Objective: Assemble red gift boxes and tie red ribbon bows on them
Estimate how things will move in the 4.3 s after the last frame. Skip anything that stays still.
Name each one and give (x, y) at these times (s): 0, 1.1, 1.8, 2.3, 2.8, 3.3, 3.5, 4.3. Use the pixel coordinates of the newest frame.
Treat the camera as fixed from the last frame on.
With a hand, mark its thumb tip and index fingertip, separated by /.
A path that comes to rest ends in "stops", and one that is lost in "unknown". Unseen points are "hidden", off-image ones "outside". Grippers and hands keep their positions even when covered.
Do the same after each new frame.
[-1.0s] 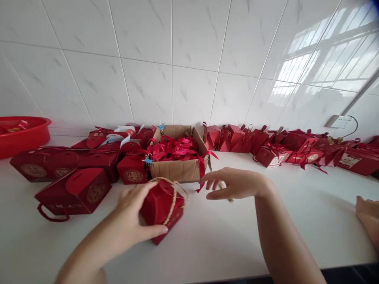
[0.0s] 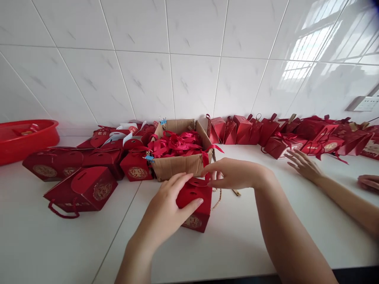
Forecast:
red satin ribbon: (206, 162) (206, 162) (205, 155) (245, 153) (303, 149) (248, 183) (252, 184) (250, 188)
left hand: (196, 196)/(191, 174) (195, 207)/(186, 177) (195, 220)/(195, 184) (209, 215)/(204, 185) (202, 209)/(192, 182) (200, 199)/(195, 190) (198, 197)/(197, 189) (198, 199)/(203, 191)
right hand: (210, 187)/(199, 182) (213, 171)/(214, 175) (213, 162)/(204, 162) unknown

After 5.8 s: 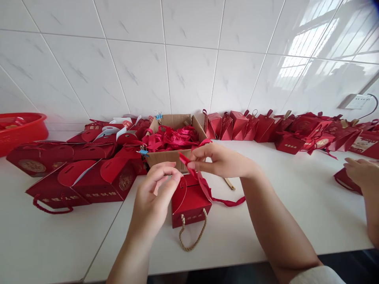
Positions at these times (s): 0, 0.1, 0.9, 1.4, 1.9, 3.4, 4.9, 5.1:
red satin ribbon: (205, 188) (205, 183) (210, 199) (210, 202) (213, 204) (207, 183) (191, 182) (193, 183)
left hand: (180, 176)/(181, 179) (186, 182)/(180, 180) (169, 176)/(170, 178) (168, 178)/(170, 180) (173, 178)/(169, 193) (178, 180)/(174, 189) (145, 171)/(140, 171) (139, 170)/(137, 168)
right hand: (189, 168)/(197, 175) (194, 154)/(203, 164) (181, 170)/(200, 179) (179, 181)/(193, 188) (178, 180)/(190, 188) (218, 186)/(212, 183) (225, 172)/(227, 170) (227, 165)/(228, 165)

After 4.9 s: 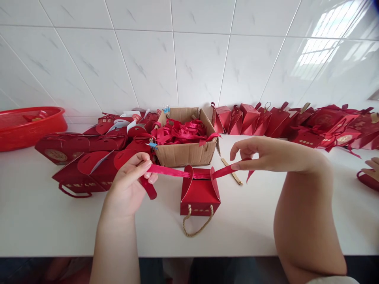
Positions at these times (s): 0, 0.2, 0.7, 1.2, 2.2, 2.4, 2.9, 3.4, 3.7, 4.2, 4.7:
small red gift box with gold rope handle: (200, 192) (200, 192) (200, 192) (200, 192) (200, 192) (200, 192) (200, 192) (200, 192) (200, 192) (203, 180) (204, 180)
red satin ribbon: (198, 176) (200, 176) (200, 175) (203, 176) (193, 171) (193, 170) (193, 168) (197, 169) (198, 167) (203, 158) (204, 158)
left hand: (153, 163)/(148, 163) (147, 162)/(146, 160) (128, 163)/(130, 150) (152, 161)/(143, 150) (174, 95)/(169, 115) (172, 90)/(182, 115) (165, 76)/(188, 108) (182, 100)/(181, 113) (175, 90)/(183, 97) (176, 87)/(183, 91) (174, 85)/(179, 85)
right hand: (232, 167)/(234, 165) (235, 160)/(236, 160) (248, 160)/(240, 153) (256, 135)/(246, 133) (237, 108)/(237, 126) (234, 109)/(235, 127) (237, 107)/(239, 127) (246, 103)/(247, 122) (251, 102)/(250, 118) (253, 96)/(250, 114) (251, 97)/(248, 113)

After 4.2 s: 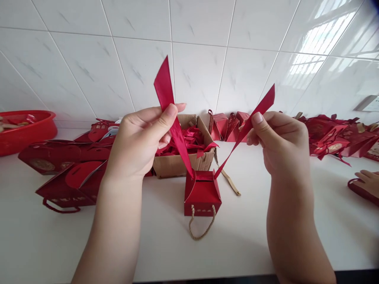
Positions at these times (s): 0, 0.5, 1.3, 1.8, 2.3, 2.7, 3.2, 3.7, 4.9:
small red gift box with gold rope handle: (202, 194) (203, 195) (204, 195) (205, 195) (203, 196) (203, 201) stops
left hand: (177, 106)/(183, 108) (174, 103)/(180, 102) (188, 109)/(189, 111) (199, 118)/(192, 120) (186, 108)/(184, 113) (186, 111)/(183, 116) (188, 113)/(185, 119) (221, 131)/(221, 135) (216, 144)/(215, 142)
right hand: (253, 115)/(250, 132) (251, 114)/(248, 129) (255, 112)/(252, 128) (264, 110)/(258, 126) (265, 109)/(259, 124) (265, 109)/(259, 125) (267, 109)/(260, 121) (234, 123)/(232, 127) (227, 132)/(213, 138)

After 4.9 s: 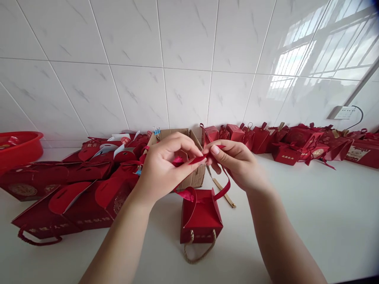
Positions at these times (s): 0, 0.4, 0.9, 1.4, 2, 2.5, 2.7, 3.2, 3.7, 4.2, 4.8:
red satin ribbon: (192, 192) (200, 169) (192, 164) (197, 161) (196, 160) (201, 167) (202, 181) (201, 194) (199, 199) (199, 200) (204, 208)
left hand: (203, 159)/(201, 157) (197, 159)/(203, 150) (184, 155)/(193, 144) (199, 159)/(196, 145) (194, 159)/(193, 141) (172, 165)/(176, 158) (158, 182)/(159, 175) (149, 209)/(147, 209) (146, 224)/(144, 226) (146, 226)/(143, 231) (195, 222)/(192, 218)
right hand: (211, 148)/(200, 153) (212, 163)/(206, 169) (210, 160)/(204, 165) (212, 154)/(202, 158) (211, 156)/(200, 155) (237, 158)/(228, 159) (251, 169)/(244, 172) (255, 203)/(251, 211) (256, 213)/(255, 223) (263, 212)/(262, 220) (224, 205)/(217, 198)

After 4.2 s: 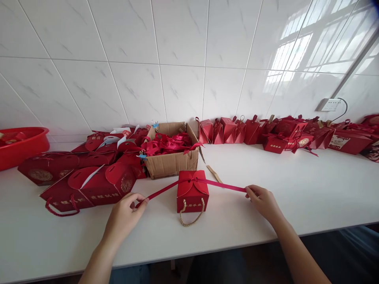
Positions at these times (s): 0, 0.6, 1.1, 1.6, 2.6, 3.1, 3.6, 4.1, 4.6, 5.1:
red satin ribbon: (192, 180) (193, 181) (192, 183) (193, 178) (193, 181) (192, 183) (193, 182) (198, 180) (199, 173) (201, 168)
left hand: (147, 200)/(145, 204) (186, 190)/(184, 188) (190, 189)/(189, 191) (181, 178)/(177, 176) (185, 182)/(180, 191) (185, 182)/(177, 189) (185, 182)/(180, 182) (190, 183)/(183, 183) (199, 180)/(197, 170) (205, 172)/(206, 177)
right hand: (245, 188)/(244, 195) (210, 179)/(205, 175) (201, 185)/(194, 181) (206, 178)/(208, 180) (201, 181)/(213, 187) (205, 181)/(217, 186) (207, 185)/(214, 190) (210, 176)/(207, 180) (208, 166)/(207, 175) (222, 151)/(215, 146)

